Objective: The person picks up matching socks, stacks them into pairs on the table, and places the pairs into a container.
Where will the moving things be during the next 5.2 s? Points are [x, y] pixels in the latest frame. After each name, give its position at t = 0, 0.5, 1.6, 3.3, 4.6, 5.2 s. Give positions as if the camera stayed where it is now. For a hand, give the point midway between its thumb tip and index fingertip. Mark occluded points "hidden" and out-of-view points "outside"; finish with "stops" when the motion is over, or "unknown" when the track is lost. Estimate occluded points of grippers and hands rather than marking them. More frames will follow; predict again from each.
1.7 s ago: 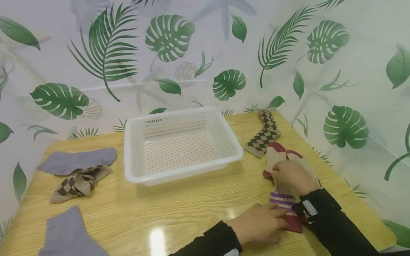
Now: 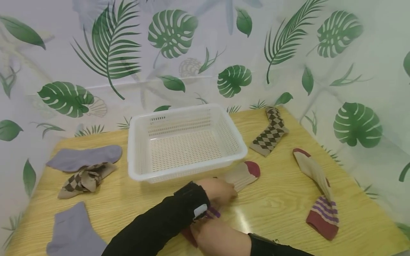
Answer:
beige sock with purple stripes: [234, 181] [197, 209] [190, 202] [169, 200] stops
beige sock with purple stripes: [324, 190] [324, 190] [324, 190] [302, 184] [184, 183] [182, 183]
right hand: [202, 228] [233, 221] [219, 223] [298, 172] [209, 198] [240, 173]

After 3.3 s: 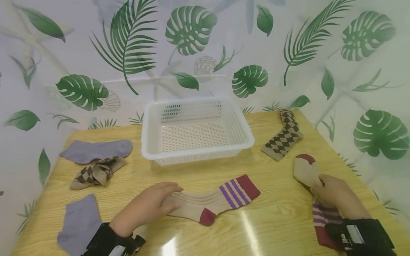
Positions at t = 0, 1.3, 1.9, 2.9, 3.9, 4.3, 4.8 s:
beige sock with purple stripes: [206, 204] [206, 204] [206, 204] [206, 204] [187, 221] hidden hidden
beige sock with purple stripes: [318, 193] [210, 190] [205, 189] [204, 202] [204, 202] [205, 193] [203, 168]
left hand: [190, 190] [200, 154] [173, 169] [175, 189] [169, 192] [163, 188] [164, 149]
right hand: [312, 180] [220, 201] [253, 177] [248, 177] [254, 181] [259, 175] [260, 142]

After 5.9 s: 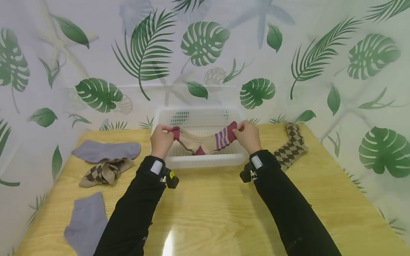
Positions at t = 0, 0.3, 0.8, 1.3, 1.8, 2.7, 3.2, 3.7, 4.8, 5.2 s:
gray-blue sock: [86, 224] [86, 224] [86, 224] [97, 235] [157, 222] [188, 211] [202, 198] [198, 197] [203, 204] [198, 201]
left hand: [180, 131] [184, 136] [150, 147] [117, 206] [183, 200] [193, 230] [186, 205] [174, 215] [177, 186] [174, 181]
right hand: [240, 130] [237, 137] [230, 143] [227, 168] [225, 178] [213, 197] [230, 209] [238, 208] [235, 189] [235, 189]

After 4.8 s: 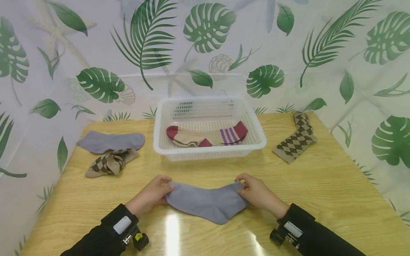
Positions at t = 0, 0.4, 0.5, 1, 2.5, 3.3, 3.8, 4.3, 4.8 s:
gray-blue sock: [208, 203] [204, 201] [196, 203] [196, 203] [196, 203] [196, 203] hidden hidden hidden
gray-blue sock: [110, 142] [110, 142] [110, 142] [108, 142] [191, 145] [212, 191] [210, 201] [207, 200] [207, 199]
left hand: [182, 178] [179, 173] [172, 165] [154, 143] [192, 129] [187, 169] [184, 186] [202, 208] [202, 211]
right hand: [241, 181] [240, 181] [242, 180] [242, 186] [215, 175] [248, 182] [247, 195] [229, 203] [227, 213]

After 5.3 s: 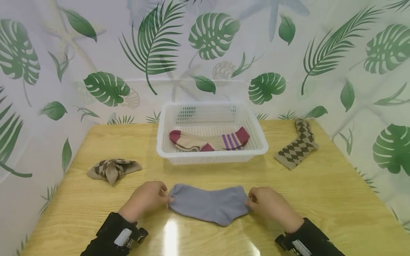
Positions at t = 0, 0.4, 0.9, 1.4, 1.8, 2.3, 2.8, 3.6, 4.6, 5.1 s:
gray-blue sock: [209, 203] [210, 204] [211, 205] [216, 156] [213, 126] [208, 139] stops
brown argyle sock: [113, 170] [113, 170] [113, 170] [113, 170] [113, 170] [113, 170] [113, 170] [119, 169] [210, 195] [211, 194]
left hand: [180, 189] [182, 190] [188, 189] [185, 142] [191, 119] [191, 131] [193, 126] [133, 159] [216, 181] [222, 179]
right hand: [249, 196] [249, 197] [248, 192] [255, 144] [246, 119] [238, 133] [236, 136] [219, 168] [228, 187] [227, 169]

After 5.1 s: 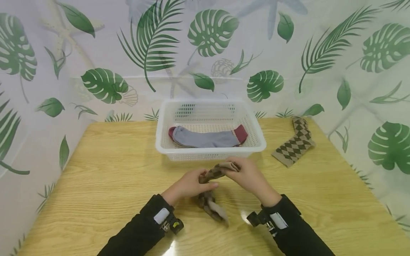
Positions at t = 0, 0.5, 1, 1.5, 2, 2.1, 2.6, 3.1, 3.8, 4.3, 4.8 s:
brown argyle sock: [211, 189] [219, 178] [217, 187] [220, 186] [235, 188] stops
brown argyle sock: [297, 143] [297, 143] [297, 143] [297, 143] [297, 143] [297, 143] [298, 148] [286, 144] [258, 156] [230, 160] [221, 187]
left hand: [221, 176] [211, 181] [203, 181] [205, 211] [204, 203] [202, 202] [199, 205] [209, 193] [226, 171] [194, 159] [186, 181]
right hand: [226, 166] [248, 157] [244, 166] [230, 202] [261, 167] [273, 160] [284, 169] [286, 151] [284, 136] [279, 147] [263, 167]

